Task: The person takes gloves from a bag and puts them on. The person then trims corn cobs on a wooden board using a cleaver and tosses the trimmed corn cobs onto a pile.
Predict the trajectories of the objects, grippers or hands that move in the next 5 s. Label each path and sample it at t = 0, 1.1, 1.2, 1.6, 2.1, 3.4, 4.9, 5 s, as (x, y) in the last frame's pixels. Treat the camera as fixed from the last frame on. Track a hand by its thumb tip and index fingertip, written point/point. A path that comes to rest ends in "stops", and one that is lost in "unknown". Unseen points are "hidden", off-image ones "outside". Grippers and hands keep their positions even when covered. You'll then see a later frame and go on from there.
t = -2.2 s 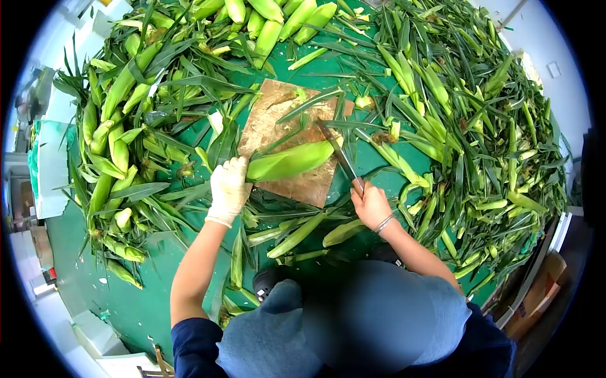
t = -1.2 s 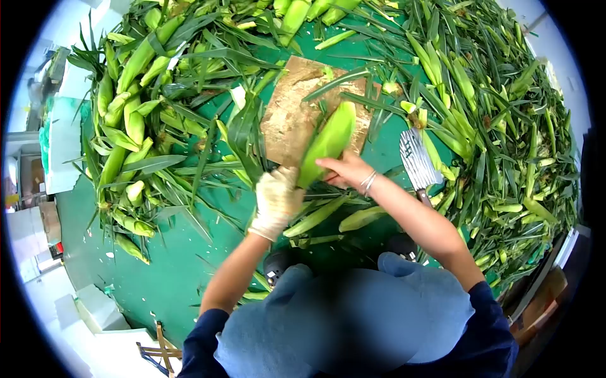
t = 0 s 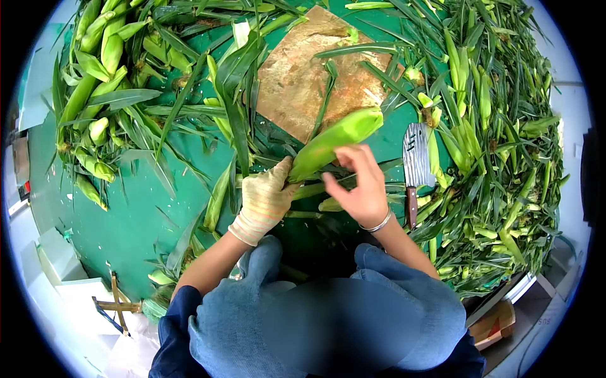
cleaver: (417, 165) (417, 165) (417, 165) (417, 165) (417, 165) hidden (399, 100) (390, 110)
corn cob in green husk: (336, 142) (346, 141) (336, 139) (326, 140) (373, 157) hidden hidden hidden
corn cob in green husk: hidden hidden hidden hidden hidden (204, 111) (334, 104) (328, 105)
left hand: (297, 186)/(289, 159) (310, 149)/(304, 133) (296, 143)/(292, 134) (297, 154)/(283, 135) (337, 163)/(328, 156) (199, 133)/(201, 125) (295, 127)/(293, 96) (291, 130)/(283, 100)
right hand: (329, 172)/(333, 154) (433, 139)/(429, 134) (457, 138)/(452, 134) (342, 134)/(351, 131) (484, 161)/(480, 156) (408, 197)/(420, 183) (409, 140)/(412, 144) (396, 149)/(402, 153)

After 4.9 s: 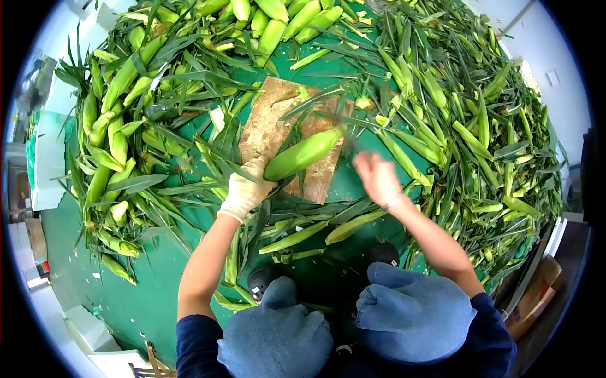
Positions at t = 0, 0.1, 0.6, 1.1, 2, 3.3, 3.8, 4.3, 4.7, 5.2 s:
cleaver: (347, 132) (347, 142) (450, 107) (336, 138) (332, 140) hidden (382, 153) (362, 174) (324, 164) (381, 138)
wooden cutting board: (292, 134) (292, 134) (292, 134) (292, 134) (292, 134) (293, 124) (305, 155) stops
corn cob in green husk: (301, 155) (297, 157) (300, 132) (301, 142) (249, 162) hidden hidden hidden hidden hidden
corn cob in green husk: (117, 140) (117, 140) (117, 140) (117, 140) (117, 140) (117, 140) (115, 126) (270, 144) (285, 168) (313, 168)
left hand: (276, 182)/(268, 158) (273, 185)/(261, 164) (293, 152)/(279, 126) (284, 158)/(279, 141) (255, 161)/(258, 160) (247, 142)/(239, 144) (117, 125)/(102, 124) (238, 173)/(228, 148) (257, 185)/(260, 161) (302, 187)/(296, 166)
right hand: (366, 161)/(373, 162) (363, 172)/(372, 173) (438, 150)/(438, 155) (355, 155)/(364, 154) (341, 175)/(347, 181) (353, 110)/(357, 110) (371, 193)/(378, 203) (349, 219)/(357, 232) (337, 202)/(351, 206) (354, 193)/(363, 194)

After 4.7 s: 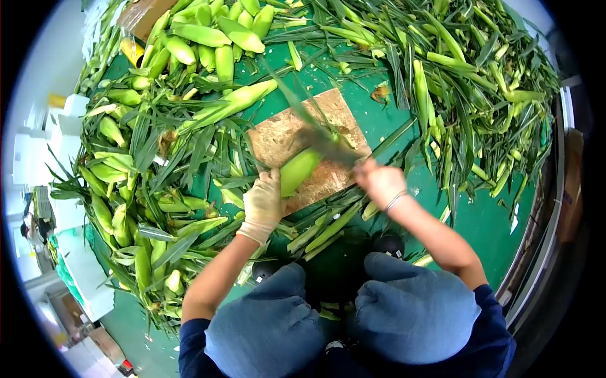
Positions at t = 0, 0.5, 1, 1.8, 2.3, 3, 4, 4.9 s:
cleaver: (329, 149) (365, 100) (461, 63) (343, 97) (481, 143) (443, 52) (351, 124) (412, 109)
corn cob in green husk: (298, 170) (322, 157) (302, 123) (319, 170) (192, 24) hidden hidden hidden
corn cob in green husk: (235, 101) (235, 101) (235, 101) (235, 101) (235, 101) (291, 135) (314, 134) (293, 156)
left hand: (281, 197)/(273, 175) (321, 178)/(306, 163) (293, 125)/(287, 114) (321, 167)/(315, 138) (196, 53)/(198, 52) (262, 169)/(252, 150) (298, 148)/(291, 134) (299, 181)/(288, 146)
right hand: (358, 176)/(372, 173) (368, 161)/(376, 158) (436, 122)/(431, 140) (350, 151)/(358, 147) (470, 177)/(480, 176) (375, 106)/(371, 111) (362, 154)/(368, 156) (405, 150)/(415, 148)

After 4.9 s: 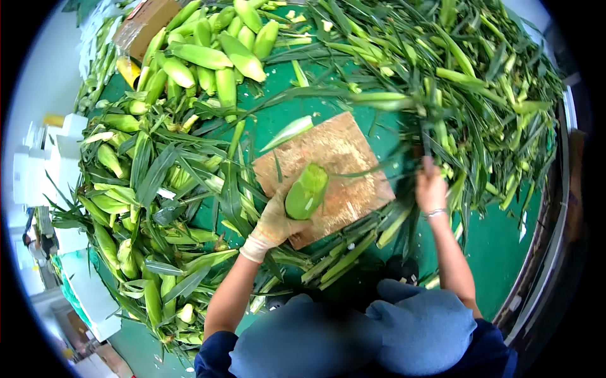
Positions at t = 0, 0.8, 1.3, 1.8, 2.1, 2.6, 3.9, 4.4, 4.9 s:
cleaver: (425, 132) (387, 168) (368, 152) (369, 166) (409, 86) (446, 133) (373, 189) (367, 192) (395, 160)
corn cob in green husk: hidden hidden (308, 174) (311, 192) (325, 173) (302, 164) (178, 66) hidden hidden
corn cob in green husk: hidden hidden hidden hidden hidden hidden hidden (196, 153) (321, 161)
left hand: (315, 220)/(301, 181) (145, 175)/(137, 184) (277, 204)/(266, 185) (287, 227)/(274, 200) (321, 195)/(311, 176) (297, 167)/(294, 148) (188, 104)/(188, 97) (184, 179)/(173, 170) (301, 193)/(292, 167)
right hand: (419, 176)/(429, 172) (397, 212)/(400, 207) (385, 214)/(393, 210) (381, 195)/(393, 196) (392, 165)/(395, 166) (414, 177)/(413, 180) (384, 229)/(392, 233) (380, 237)/(385, 237) (401, 202)/(404, 204)

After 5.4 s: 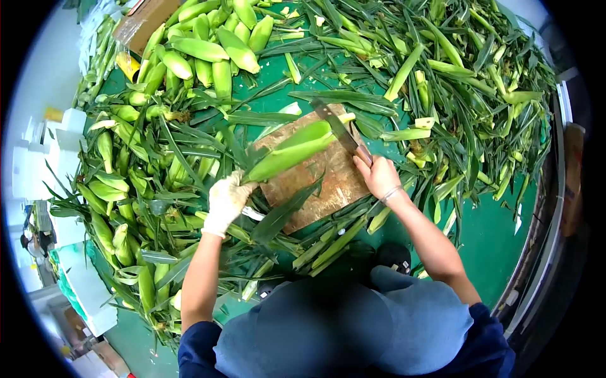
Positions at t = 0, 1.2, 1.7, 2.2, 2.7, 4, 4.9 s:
cleaver: (339, 129) (352, 142) (366, 129) (379, 145) (391, 158) (352, 146) (354, 165)
corn cob in green husk: (292, 151) (318, 156) (222, 22) hidden hidden hidden hidden
leafy green corn husk bunch: hidden hidden hidden (193, 171) (315, 136) (277, 173) (254, 177)
left hand: (257, 188)/(249, 176) (301, 172)/(300, 147) (212, 33)/(219, 29) (184, 187)/(174, 175) (315, 150)/(307, 124) (294, 159)/(283, 147) (233, 160)/(235, 154)
right hand: (355, 157)/(366, 161) (373, 174)/(379, 177) (378, 170)/(386, 182) (390, 190)/(395, 195) (393, 204)/(396, 214) (367, 175)/(376, 178) (371, 195)/(374, 184)

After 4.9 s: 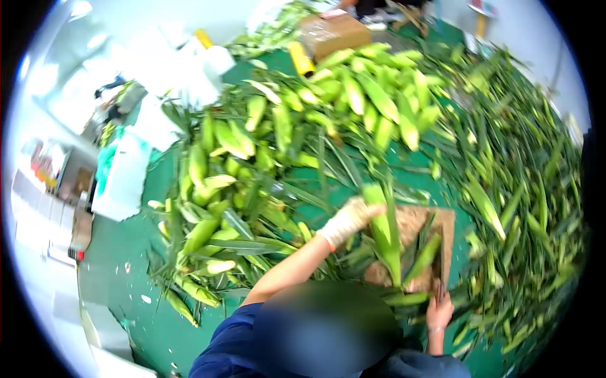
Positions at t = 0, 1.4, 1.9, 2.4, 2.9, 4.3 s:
cleaver: (437, 265) (508, 272) (440, 301) (510, 306) (445, 249) (530, 228)
corn cob in green husk: hidden (214, 159) (453, 199) (433, 237) (406, 252) (406, 207)
left hand: (381, 208)/(381, 204) (222, 187)/(220, 180) (423, 228)/(424, 199) (399, 252)/(409, 224) (371, 259)/(384, 237) (389, 186)/(393, 186)
right hand: (434, 293)/(440, 287) (475, 301)/(471, 307) (431, 330)/(436, 332) (498, 326)/(499, 332) (442, 285)/(450, 289) (489, 262)/(484, 265)

